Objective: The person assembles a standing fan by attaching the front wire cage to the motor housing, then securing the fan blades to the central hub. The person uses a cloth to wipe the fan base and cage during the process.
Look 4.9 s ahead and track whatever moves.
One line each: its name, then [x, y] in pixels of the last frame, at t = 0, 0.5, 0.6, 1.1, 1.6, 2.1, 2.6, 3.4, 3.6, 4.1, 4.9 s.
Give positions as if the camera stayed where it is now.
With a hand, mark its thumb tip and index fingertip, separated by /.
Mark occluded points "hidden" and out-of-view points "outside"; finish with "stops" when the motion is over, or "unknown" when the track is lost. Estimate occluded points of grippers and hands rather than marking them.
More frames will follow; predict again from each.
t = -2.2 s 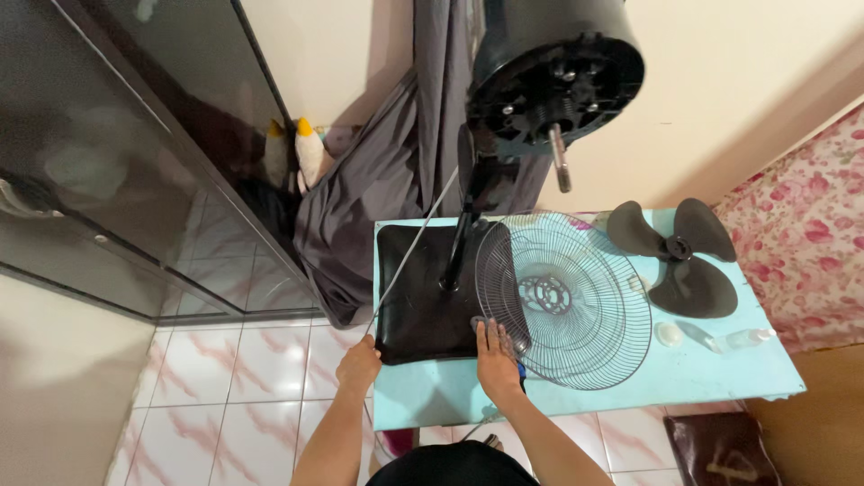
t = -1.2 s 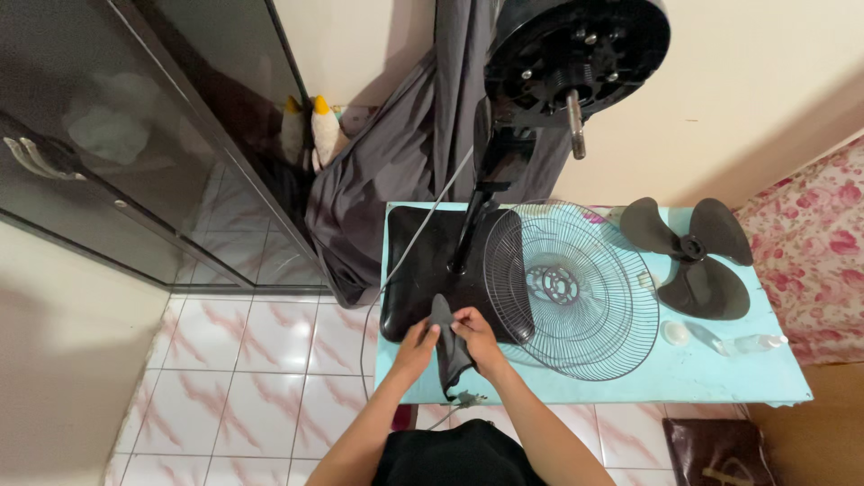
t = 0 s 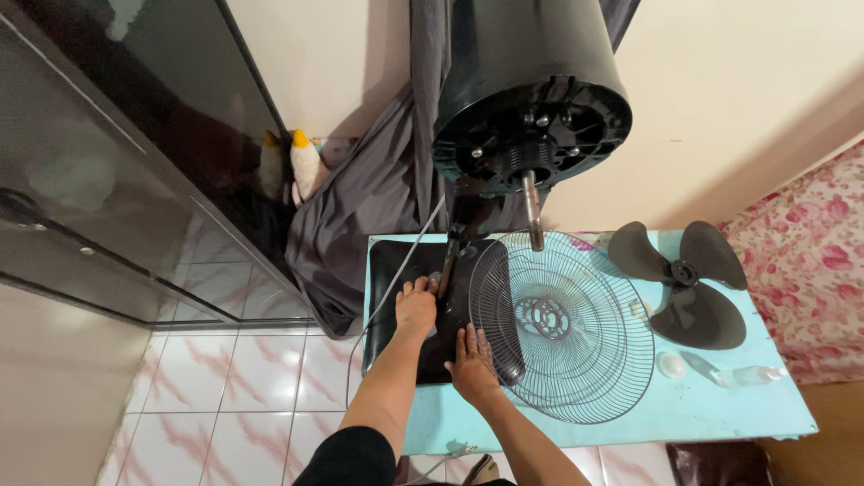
dark grey cloth: [427, 300] [422, 354] [423, 337] [424, 270] [426, 312] [430, 327] [427, 329] [424, 321] [412, 305] [412, 349] [413, 343]
left hand: [428, 301]/[432, 285] [422, 360]/[425, 334] [422, 343]/[424, 319] [425, 279]/[426, 261] [426, 326]/[428, 301] [430, 339]/[432, 315] [427, 342]/[432, 315] [425, 331]/[427, 306] [415, 314]/[414, 291] [411, 362]/[413, 332] [412, 354]/[413, 325]

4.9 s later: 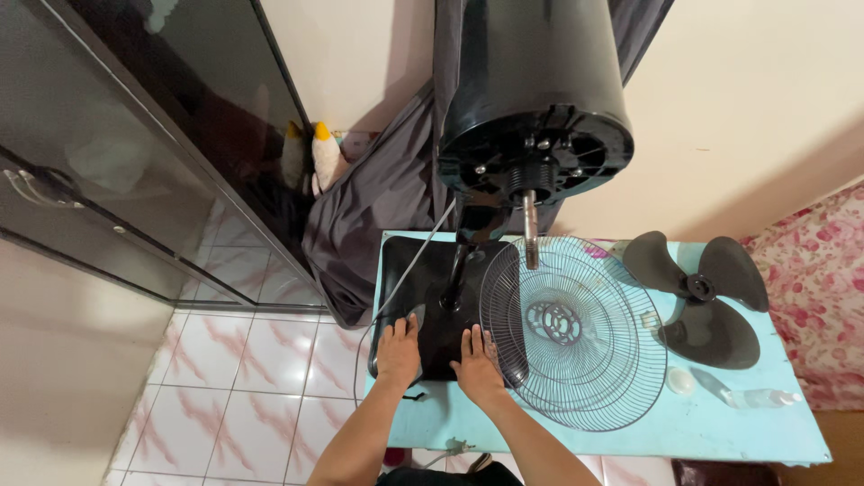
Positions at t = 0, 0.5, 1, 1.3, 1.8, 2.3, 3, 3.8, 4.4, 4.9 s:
dark grey cloth: [410, 333] [403, 336] [432, 362] [391, 350] [413, 335] [394, 293] [414, 341] [479, 383] [472, 392] [508, 402]
left hand: [409, 344]/[412, 316] [402, 349]/[404, 320] [432, 374]/[433, 346] [390, 355]/[386, 328] [415, 341]/[411, 318] [396, 298]/[392, 275] [419, 356]/[414, 329] [474, 373]/[473, 356] [465, 367]/[467, 354] [445, 376]/[448, 364]
right hand: [453, 365]/[469, 331] [453, 364]/[469, 332] [459, 368]/[470, 332] [459, 368]/[471, 333] [459, 366]/[471, 331] [461, 367]/[470, 332] [462, 367]/[472, 332] [486, 383]/[484, 347] [474, 381]/[475, 364] [511, 387]/[513, 372]

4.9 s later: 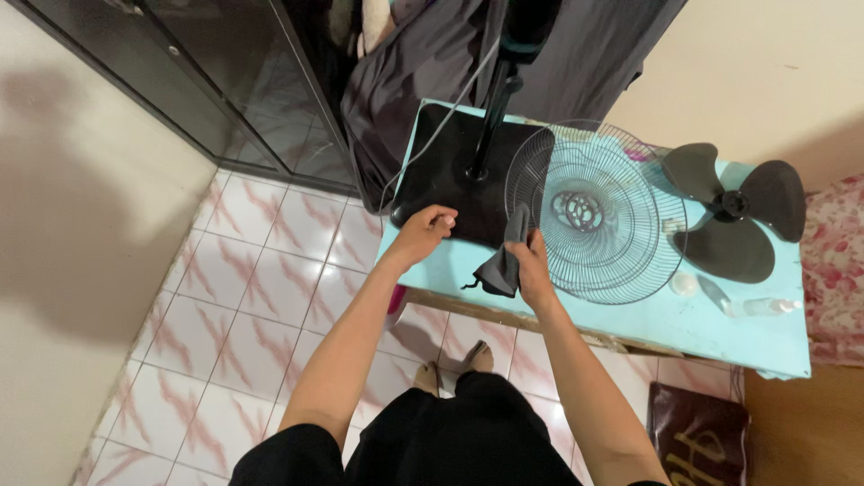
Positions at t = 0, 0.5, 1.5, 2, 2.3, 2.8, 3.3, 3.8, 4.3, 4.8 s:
dark grey cloth: [505, 259] [514, 261] [451, 210] [407, 209] [412, 197] [424, 233] [429, 236] [434, 215] [487, 242] [448, 249]
left hand: [452, 221]/[456, 216] [459, 241]/[455, 235] [389, 230]/[383, 217] [380, 227]/[379, 220] [380, 230]/[381, 218] [380, 229]/[384, 217] [380, 231]/[385, 218] [385, 235]/[381, 225] stops
right hand: [511, 245]/[515, 235] [517, 246]/[527, 241] [438, 216]/[448, 199] [393, 226]/[380, 212] [407, 201]/[400, 190] [420, 249]/[400, 231] [426, 245]/[419, 220] [436, 229]/[436, 199] [481, 245]/[491, 230] [440, 266]/[441, 234]

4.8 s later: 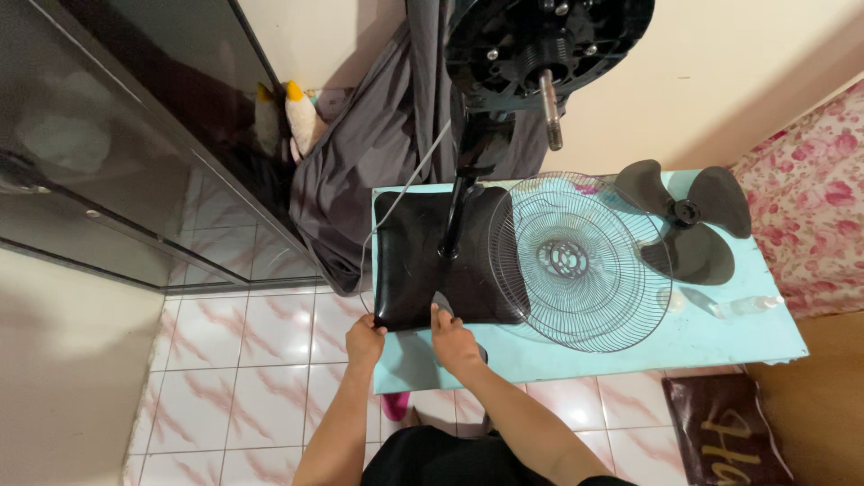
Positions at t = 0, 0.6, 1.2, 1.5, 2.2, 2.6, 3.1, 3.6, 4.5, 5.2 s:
dark grey cloth: [450, 320] [509, 322] [476, 295] [439, 285] [454, 296] [416, 261] [405, 311] [478, 310] [566, 300] [579, 305]
left hand: [383, 326]/[376, 315] [385, 329]/[376, 317] [379, 330]/[380, 315] [376, 336]/[382, 309] [373, 336]/[372, 308] [377, 326]/[376, 303] [378, 331]/[362, 300] [375, 333]/[357, 310] [565, 276]/[550, 276] [578, 248]/[570, 252]
right hand: [447, 340]/[438, 306] [495, 338]/[507, 305] [468, 307]/[475, 275] [430, 296]/[427, 265] [454, 311]/[442, 281] [417, 276]/[405, 248] [403, 331]/[380, 309] [483, 322]/[472, 290] [576, 273]/[572, 272] [578, 277]/[584, 274]

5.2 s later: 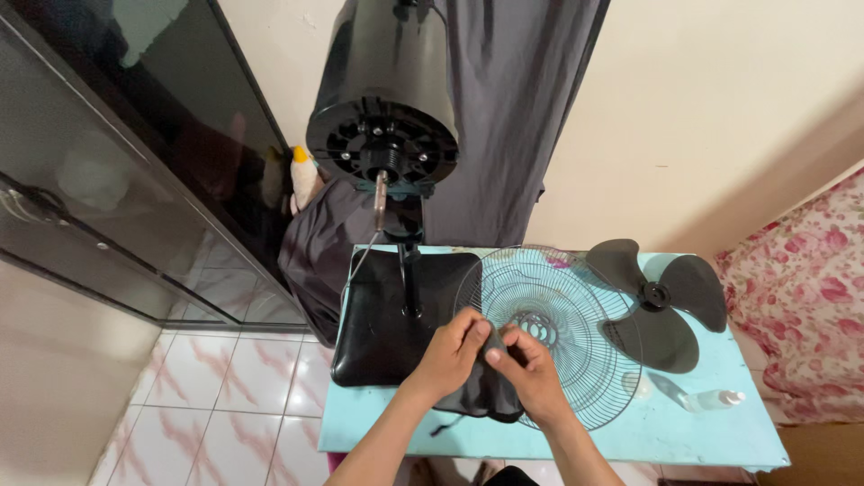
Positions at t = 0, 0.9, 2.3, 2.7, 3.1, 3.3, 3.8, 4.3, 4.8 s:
dark grey cloth: [483, 382] [547, 290] [466, 209] [499, 226] [494, 193] [469, 207] [451, 220] [446, 218] [462, 203]
left hand: [483, 323]/[480, 325] [446, 243]/[400, 227] [363, 193]/[297, 152] [365, 193]/[299, 154] [369, 195]/[305, 158] [371, 195]/[307, 157] [363, 193]/[308, 153] [347, 193]/[311, 151] [371, 213]/[302, 150]
right hand: [489, 352]/[495, 350] [535, 280]/[536, 261] [425, 205]/[412, 187] [423, 201]/[414, 172] [444, 201]/[438, 192] [421, 205]/[415, 204] [390, 223]/[383, 216] [382, 219]/[367, 205] [452, 210]/[452, 192]

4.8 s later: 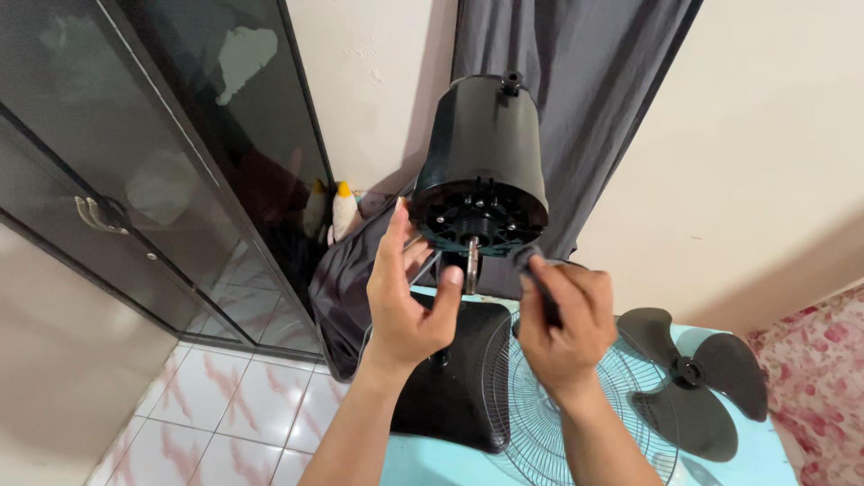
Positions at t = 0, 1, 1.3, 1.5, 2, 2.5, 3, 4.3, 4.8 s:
dark grey cloth: [543, 270] [610, 252] [597, 252] [603, 265] [530, 196] [562, 202] [585, 253] [536, 372] [488, 475]
left hand: [454, 269]/[400, 203] [494, 283]/[420, 189] [489, 286]/[415, 193] [494, 299]/[412, 195] [498, 312]/[416, 200] [502, 308]/[422, 198] [511, 312]/[430, 195] [473, 337]/[402, 271] [494, 358]/[513, 358]
right hand: [529, 274]/[537, 259] [524, 222]/[524, 213] [520, 228]/[515, 217] [534, 228]/[530, 215] [550, 196]/[517, 179] [564, 194]/[551, 187] [584, 239]/[584, 221] [569, 328]/[569, 317] [498, 427]/[496, 419]

